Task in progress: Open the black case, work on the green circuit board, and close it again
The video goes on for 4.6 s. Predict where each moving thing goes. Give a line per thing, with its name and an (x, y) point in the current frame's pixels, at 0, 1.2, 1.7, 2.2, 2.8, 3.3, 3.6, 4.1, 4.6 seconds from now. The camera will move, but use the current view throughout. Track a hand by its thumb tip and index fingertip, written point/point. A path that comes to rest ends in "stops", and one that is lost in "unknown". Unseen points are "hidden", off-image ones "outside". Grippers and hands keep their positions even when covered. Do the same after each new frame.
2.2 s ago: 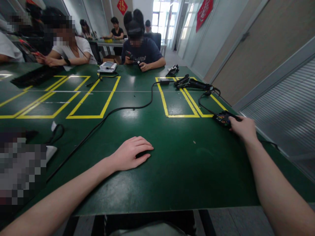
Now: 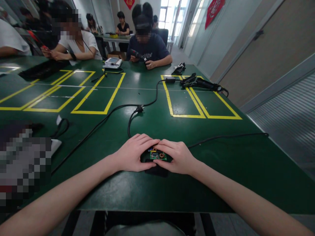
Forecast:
green circuit board with black power cord: (157, 155) (156, 149) (156, 150) (157, 146) (156, 142) (158, 152) (156, 153) (156, 147) (156, 147)
black plastic case base: (157, 170) (157, 162) (158, 161) (157, 157) (157, 157) (157, 157) (157, 157) (156, 150) (156, 150)
black plastic case lid: (155, 146) (155, 138) (155, 135) stops
left hand: (156, 165)/(160, 143) (149, 146)/(150, 143) (146, 149)/(149, 146) (147, 146)/(150, 142) (147, 145)/(148, 142) (152, 166)/(148, 150) (148, 159)/(147, 150) (144, 148)/(146, 146) (143, 147)/(143, 151)
right hand: (155, 160)/(153, 150) (159, 153)/(156, 143) (161, 158)/(157, 144) (160, 149)/(158, 143) (168, 142)/(167, 143) (168, 151)/(169, 152) (167, 153)/(166, 153) (167, 148)/(166, 148) (165, 144)/(168, 149)

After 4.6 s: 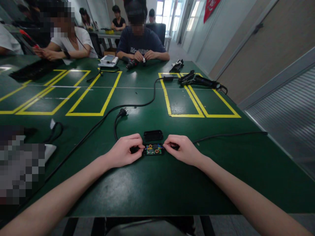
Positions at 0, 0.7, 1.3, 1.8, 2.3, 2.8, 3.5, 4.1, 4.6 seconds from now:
black plastic case lid: (153, 135) (153, 135) (155, 139) (155, 141) (155, 145) (155, 149) (156, 151) (158, 153) (155, 152)
left hand: (141, 149)/(141, 153) (141, 148)/(146, 136) (142, 149)/(148, 140) (142, 150)/(147, 141) (142, 149)/(148, 143) (142, 155)/(149, 150) (148, 154)/(149, 149) (154, 159)/(154, 151) (156, 157)/(151, 155)
right hand: (164, 145)/(167, 150) (164, 144)/(155, 131) (164, 140)/(158, 135) (164, 143)/(159, 140) (165, 147)/(161, 146) (163, 158)/(164, 154) (156, 158)/(154, 149) (155, 160)/(154, 151) (161, 156)/(150, 146)

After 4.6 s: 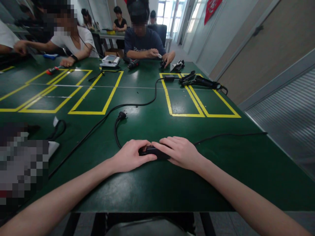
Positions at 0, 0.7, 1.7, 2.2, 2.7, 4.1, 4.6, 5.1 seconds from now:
green circuit board with black power cord: hidden hidden hidden hidden (222, 117) (219, 118) (157, 155) (158, 158)
black plastic case base: (156, 156) (153, 153) (214, 125) (236, 114) (220, 120) (214, 120) (156, 169) (151, 174)
black plastic case lid: (156, 151) (153, 148) (217, 121) (238, 111) (227, 113) (224, 116) (157, 145) (155, 143)
left hand: (157, 155)/(152, 153) (156, 153)/(152, 148) (150, 153)/(157, 148) (150, 153)/(156, 148) (150, 153)/(156, 149) (150, 154)/(155, 151) (154, 161)/(156, 147) (156, 169)/(158, 147)
right hand: (162, 154)/(151, 144) (157, 161)/(149, 147) unknown

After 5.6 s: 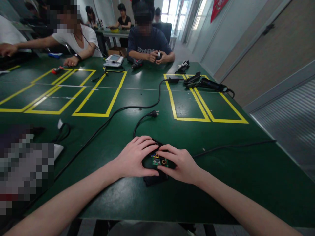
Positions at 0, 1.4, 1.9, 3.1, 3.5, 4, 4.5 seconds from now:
green circuit board with black power cord: (160, 161) (159, 154) (158, 150) (159, 146) (158, 144) (158, 146) (159, 155)
black plastic case base: (155, 179) (160, 167) (160, 162) (158, 158) stops
black plastic case lid: (157, 145) (160, 142) (159, 136) stops
left hand: (159, 177)/(161, 148) (152, 151)/(152, 150) (149, 149)/(150, 147) (150, 151)/(154, 141) (145, 142)/(146, 142) (143, 137)/(129, 145) (144, 146)/(127, 151)
right hand: (158, 166)/(155, 156) (167, 159)/(159, 147) (171, 153)/(167, 147) (166, 150)/(163, 140) (171, 144)/(173, 148) (175, 138)/(188, 150) (172, 148)/(188, 156)

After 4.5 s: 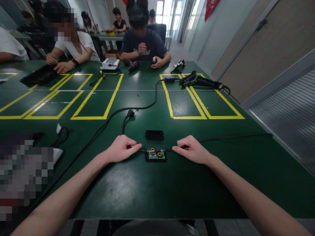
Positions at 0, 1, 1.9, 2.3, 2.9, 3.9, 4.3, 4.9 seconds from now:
black plastic case lid: (154, 135) (154, 135) (154, 135) (155, 134) (157, 149) (154, 155) stops
left hand: (142, 146)/(126, 151) (144, 153)/(142, 156) (145, 154)/(144, 156) (145, 154)/(151, 137) (146, 155)/(149, 153) (152, 162)/(156, 150) (152, 162)/(156, 152) (151, 160)/(154, 151)
right hand: (169, 147)/(185, 153) (170, 153)/(165, 154) (167, 151)/(168, 152) (165, 150)/(158, 136) (169, 151)/(168, 151) (162, 161)/(159, 155) (162, 162)/(159, 157) (161, 161)/(155, 152)

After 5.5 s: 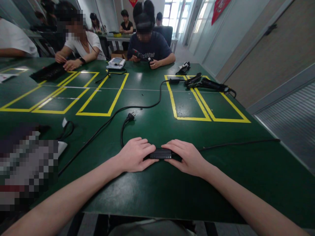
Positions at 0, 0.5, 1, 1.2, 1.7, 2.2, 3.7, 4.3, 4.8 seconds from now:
left hand: (159, 159)/(152, 154) (161, 162)/(158, 151) (161, 162)/(152, 153) (161, 163)/(150, 159) (161, 160)/(150, 156) (160, 156)/(155, 150) (153, 152)/(158, 148) (153, 152)/(157, 149) (153, 152)/(157, 150)
right hand: (164, 158)/(161, 150) (164, 160)/(160, 151) (164, 163)/(158, 150) (164, 160)/(159, 153) (162, 164)/(155, 149) (164, 161)/(155, 149) unknown

